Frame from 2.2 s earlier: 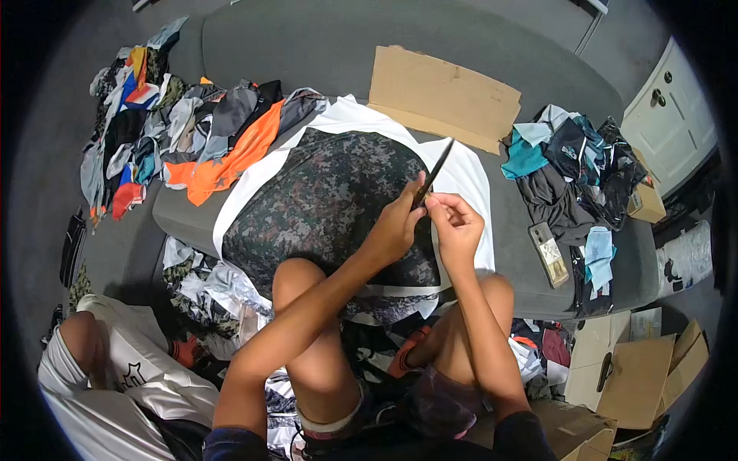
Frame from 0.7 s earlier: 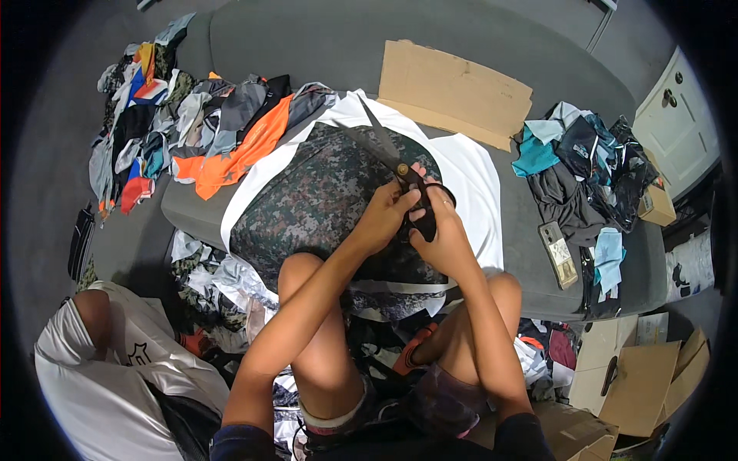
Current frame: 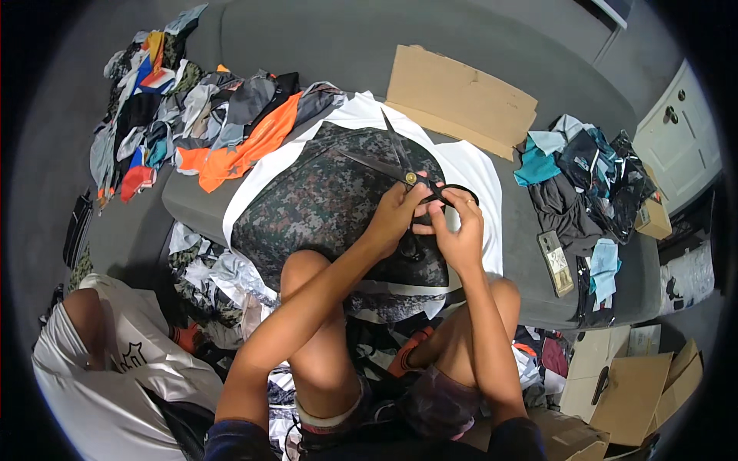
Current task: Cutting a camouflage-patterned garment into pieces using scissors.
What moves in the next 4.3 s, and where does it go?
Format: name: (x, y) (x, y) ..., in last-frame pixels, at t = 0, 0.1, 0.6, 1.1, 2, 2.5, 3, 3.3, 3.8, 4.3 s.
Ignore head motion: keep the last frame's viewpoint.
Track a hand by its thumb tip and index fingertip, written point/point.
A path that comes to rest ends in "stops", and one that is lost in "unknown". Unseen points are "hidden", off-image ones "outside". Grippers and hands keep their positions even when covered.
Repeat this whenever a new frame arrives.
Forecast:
large black-handled scissors: (411, 180) (409, 181) (427, 184) (438, 192) (374, 174) (400, 200) (411, 208) (412, 208) (411, 209) (413, 203)
left hand: (425, 188)/(431, 181) (422, 187)/(427, 179) (429, 197)/(435, 177) (433, 202)/(443, 174) (382, 177)/(390, 172) (406, 208)/(415, 209) (407, 200)/(426, 213) (402, 201)/(425, 216) (405, 201)/(428, 216) (405, 205)/(425, 206)
right hand: (433, 211)/(442, 197) (435, 210)/(441, 198) (434, 204)/(433, 198) (445, 203)/(441, 201) (402, 240)/(416, 207) (406, 213)/(407, 198) (417, 217)/(414, 206) (417, 218)/(415, 208) (420, 219)/(420, 210) (418, 213)/(421, 209)

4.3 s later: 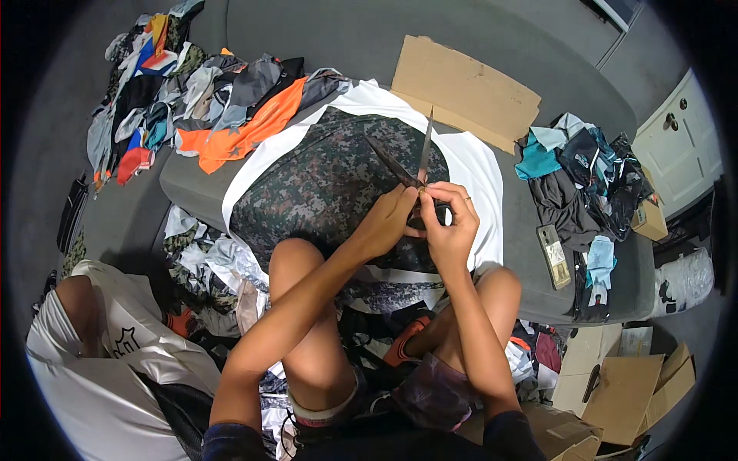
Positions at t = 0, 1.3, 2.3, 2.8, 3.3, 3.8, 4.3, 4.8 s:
large black-handled scissors: (420, 188) (435, 197) (425, 197) (424, 300) (446, 304) (431, 300) (422, 297) (449, 282)
left hand: (412, 189)/(430, 192) (426, 204)/(440, 194) (412, 221)/(426, 185) (417, 328)/(422, 288) (438, 288)/(446, 271) (438, 257)/(449, 250) (439, 262)/(444, 259) (438, 294)/(449, 287)
right hand: (424, 198)/(428, 194) (441, 209)/(443, 201) (425, 220)/(431, 205) (402, 358)/(431, 299) (434, 366)/(426, 314) (422, 365)/(413, 315) (400, 350)/(407, 313) (416, 332)/(427, 293)

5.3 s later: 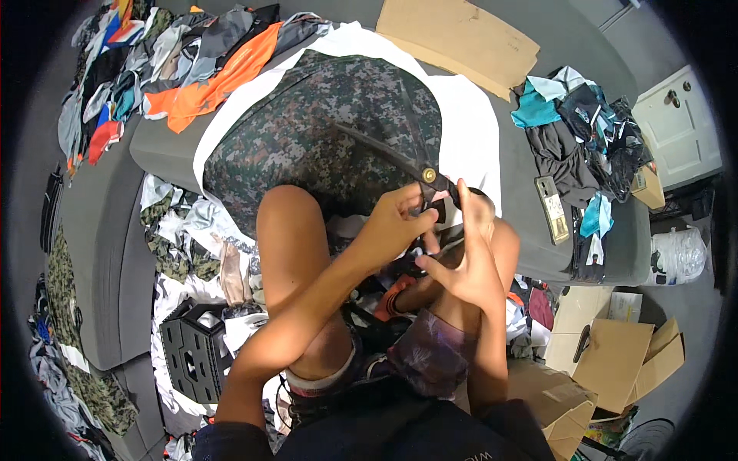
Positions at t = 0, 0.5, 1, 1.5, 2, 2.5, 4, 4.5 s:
large black-handled scissors: (429, 176) (450, 205) (458, 218) (455, 222) (402, 195) (439, 224) (414, 241) (413, 240)
left hand: (435, 221)/(446, 194) (437, 244)/(457, 230) (449, 256)/(460, 248) (445, 260)/(453, 255) (404, 220)/(417, 198) (433, 243)/(437, 230) (420, 204)/(416, 199) (419, 205)/(412, 201)
right hand: (431, 254)/(459, 183) (459, 227)/(463, 213) (458, 235)/(463, 226) (458, 235)/(465, 223) (399, 271)/(405, 248) (406, 277)/(408, 276) (395, 300)/(408, 297) (395, 297)/(410, 300)

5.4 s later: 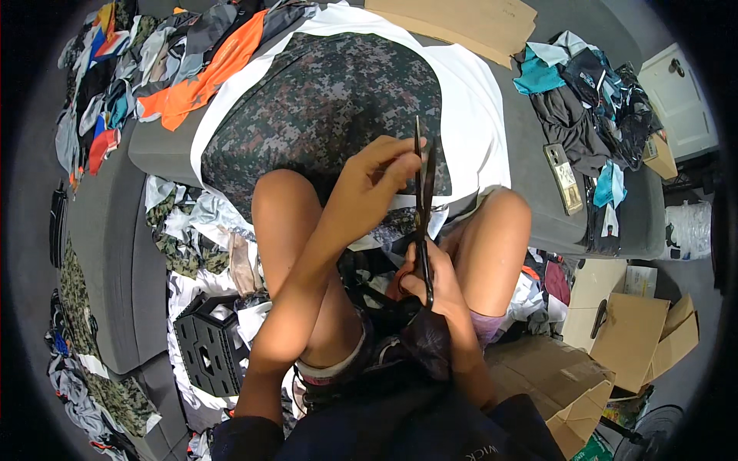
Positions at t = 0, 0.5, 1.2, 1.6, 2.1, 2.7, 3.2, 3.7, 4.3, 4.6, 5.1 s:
large black-handled scissors: (421, 225) (418, 220) (429, 221) (455, 235) (458, 236) (454, 238) (468, 244) (476, 245) (484, 253) (520, 221) (519, 189)
camouflage fabric with white border: (339, 113) (339, 113) (339, 113) (339, 113) (340, 106) (349, 106) (371, 101) (387, 102) (387, 110) (375, 120) (371, 146)
left hand: (416, 164)/(425, 149) (423, 179)/(424, 163) (444, 164)/(446, 155) (431, 165)/(442, 155) (471, 144)/(471, 130) (482, 131)/(483, 114) (490, 123)/(494, 104) (455, 170)/(489, 147) (440, 185)/(491, 150) (449, 170)/(477, 130) (453, 204)/(457, 157)
right hand: (399, 285)/(410, 263) (391, 267)/(417, 252) (404, 257)/(417, 269) (425, 258)/(431, 274) (438, 264)/(448, 268) (433, 271)/(439, 273) (454, 284)/(459, 294) (468, 286)/(472, 296) (481, 294)/(492, 299) (544, 259)/(556, 253) (555, 216)/(562, 205)

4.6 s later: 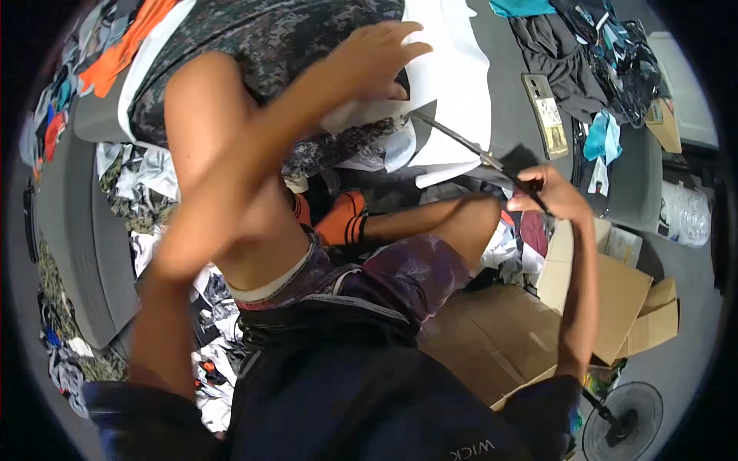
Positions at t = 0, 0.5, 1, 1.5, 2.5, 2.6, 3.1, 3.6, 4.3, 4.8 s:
large black-handled scissors: (487, 159) (486, 120) (469, 118) (459, 120) (454, 123) stops
camouflage fabric with white border: (297, 40) (292, 71) (283, 70) (283, 70) (281, 71) (282, 71) (282, 67) (283, 58) stops
left hand: (393, 92)/(431, 45) (399, 132)/(401, 76) (382, 125)/(406, 68) unknown
right hand: (514, 209)/(531, 203) (532, 158)/(543, 146) (510, 155)/(528, 139) (499, 163)/(520, 147) (488, 167)/(517, 152) stops

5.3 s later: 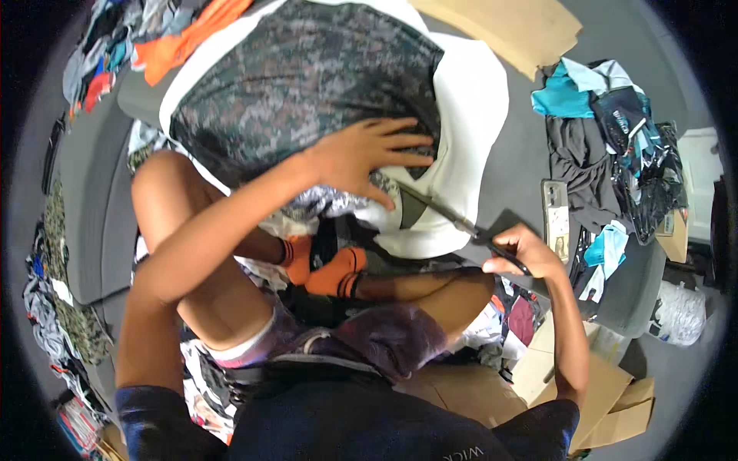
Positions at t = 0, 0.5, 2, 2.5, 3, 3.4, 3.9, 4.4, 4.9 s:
large black-handled scissors: (465, 226) (462, 277) hidden (400, 275) (435, 264) (430, 272) (433, 277) (438, 268) (444, 266)
camouflage fabric with white border: (326, 96) (348, 79) (369, 81) (358, 93) (350, 99) (337, 104) (334, 100) (341, 102) (347, 102)
left hand: (391, 210)/(430, 159) (416, 176)/(430, 143) (469, 173)/(485, 124) (460, 150)/(487, 135) (365, 113)/(397, 62) (383, 109)/(401, 72) (454, 162)/(481, 139) (383, 4)/outside (398, 18)/(397, 7)
right hand: (485, 268)/(518, 261) (467, 317)/(483, 318) (363, 296)/(367, 297) (371, 308)/(369, 311) (405, 294)/(400, 303) (403, 304)/(394, 313) (409, 312)/(406, 322) (414, 303)/(409, 314) (419, 303)/(415, 312)

